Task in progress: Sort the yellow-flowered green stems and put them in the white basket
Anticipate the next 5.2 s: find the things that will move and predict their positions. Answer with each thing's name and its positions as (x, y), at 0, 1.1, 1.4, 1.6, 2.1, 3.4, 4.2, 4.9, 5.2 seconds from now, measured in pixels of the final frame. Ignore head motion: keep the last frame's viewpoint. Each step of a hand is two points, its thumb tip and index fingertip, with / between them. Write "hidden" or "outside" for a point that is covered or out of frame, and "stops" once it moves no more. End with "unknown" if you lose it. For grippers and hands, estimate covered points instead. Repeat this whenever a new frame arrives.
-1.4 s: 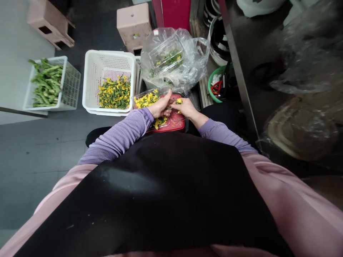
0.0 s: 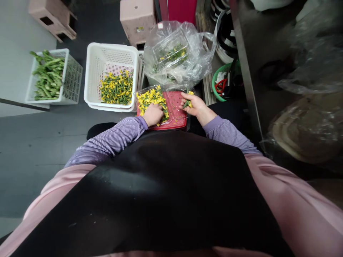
bunch of yellow-flowered green stems: (188, 101) (184, 98) (192, 95) (188, 96) (187, 98) (194, 93) (179, 103) (192, 96) (190, 96)
left hand: (161, 115)/(160, 117) (179, 100)/(177, 105) (169, 111)/(166, 113) (166, 116)/(164, 118) (165, 119)/(165, 118) (166, 114)/(162, 115) (176, 99)/(170, 107) (164, 105)/(162, 107) (164, 112)/(164, 112)
right hand: (177, 92)/(182, 96) (172, 93)/(178, 97) (184, 88)/(185, 89) (179, 94)/(181, 93) (177, 97)/(181, 96) (184, 88)/(188, 89) (169, 103)/(174, 103) (182, 88)/(187, 91) (181, 91)/(185, 92)

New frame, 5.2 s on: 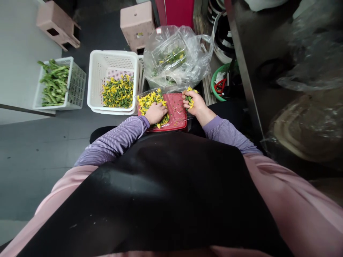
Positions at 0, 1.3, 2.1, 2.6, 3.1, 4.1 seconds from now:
bunch of yellow-flowered green stems: (190, 97) (181, 100) (182, 102) (184, 100) (183, 99) (182, 97)
left hand: (164, 114)/(165, 114) (177, 100)/(169, 102) (177, 105)/(171, 107) (179, 103)/(176, 105) (178, 102)/(177, 102) (174, 98)/(172, 99)
right hand: (180, 92)/(185, 94) (173, 96)/(177, 96) (174, 101)/(176, 101) (178, 98)/(179, 98) unknown

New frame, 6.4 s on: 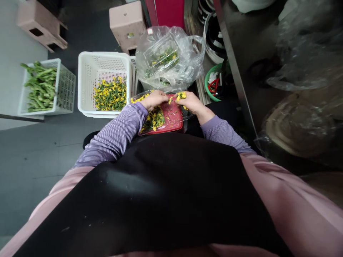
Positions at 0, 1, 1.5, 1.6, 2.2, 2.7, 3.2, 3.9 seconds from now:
bunch of yellow-flowered green stems: (181, 97) (186, 97) (183, 101) (183, 101) (177, 106) (175, 103) (190, 92) (176, 108)
left hand: (172, 100)/(171, 102) (169, 101)/(168, 105) (165, 120)/(163, 123) (165, 118)/(163, 122) (162, 111)/(161, 112) (171, 102)/(166, 104) (173, 102)/(171, 107) (159, 122)/(158, 123)
right hand: (173, 101)/(175, 98) (177, 88)/(181, 94) (172, 95)/(178, 98) (172, 96)/(178, 99) (167, 106)/(170, 104) (170, 107)/(173, 104) (179, 90)/(185, 91) (168, 111)/(169, 108)

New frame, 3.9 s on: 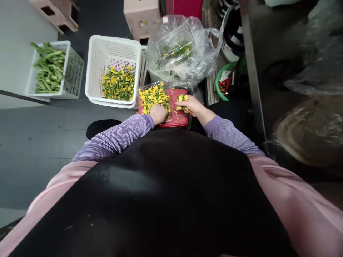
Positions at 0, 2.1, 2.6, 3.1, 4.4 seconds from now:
bunch of yellow-flowered green stems: (183, 103) (190, 97) (189, 94) (189, 91) (191, 94)
left hand: (164, 115)/(163, 116) (163, 100)/(164, 99) (163, 97)/(162, 94) (167, 94)/(165, 91) (161, 100)/(159, 102)
right hand: (174, 105)/(176, 101) (192, 97)/(190, 98) unknown

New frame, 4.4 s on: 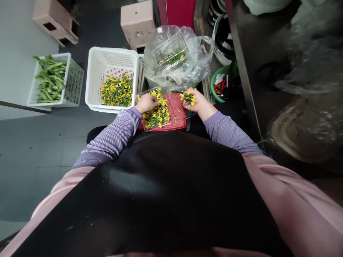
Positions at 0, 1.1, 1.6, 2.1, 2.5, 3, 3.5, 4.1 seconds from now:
bunch of yellow-flowered green stems: (188, 98) (183, 100) (190, 95) (178, 105) (182, 100) (179, 102) (182, 100) (189, 93)
left hand: (160, 105)/(158, 107) (177, 100)/(175, 104) unknown
right hand: (183, 91)/(185, 92) (173, 96)/(176, 97) (180, 91)/(182, 92) (170, 103)/(171, 101) (176, 98)/(177, 96) (170, 100)/(172, 99) (173, 93)/(176, 94) (183, 88)/(186, 87)

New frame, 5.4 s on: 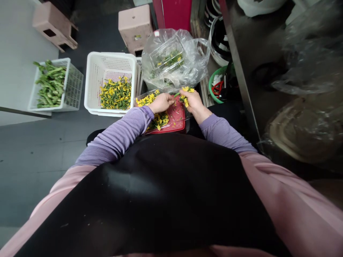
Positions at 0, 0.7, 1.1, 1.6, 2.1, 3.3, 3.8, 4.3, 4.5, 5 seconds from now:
bunch of yellow-flowered green stems: (185, 96) (175, 108) (178, 104) (177, 104) (178, 103) (180, 101) (182, 99) (191, 91) (189, 94) (180, 104)
left hand: (173, 102)/(173, 104) (170, 102)/(167, 103) (174, 102)/(170, 104) (174, 102)/(169, 101) (173, 100)/(170, 103) (174, 104)/(172, 108) (179, 103)/(177, 107) unknown
right hand: (177, 89)/(180, 90) (167, 108)/(168, 102) (169, 102)/(170, 99) (170, 103)/(170, 100) (168, 101)/(170, 100) (171, 95)/(175, 94) (173, 90)/(175, 90) (185, 82)/(183, 83) (180, 85)/(180, 86) (171, 102)/(172, 99)

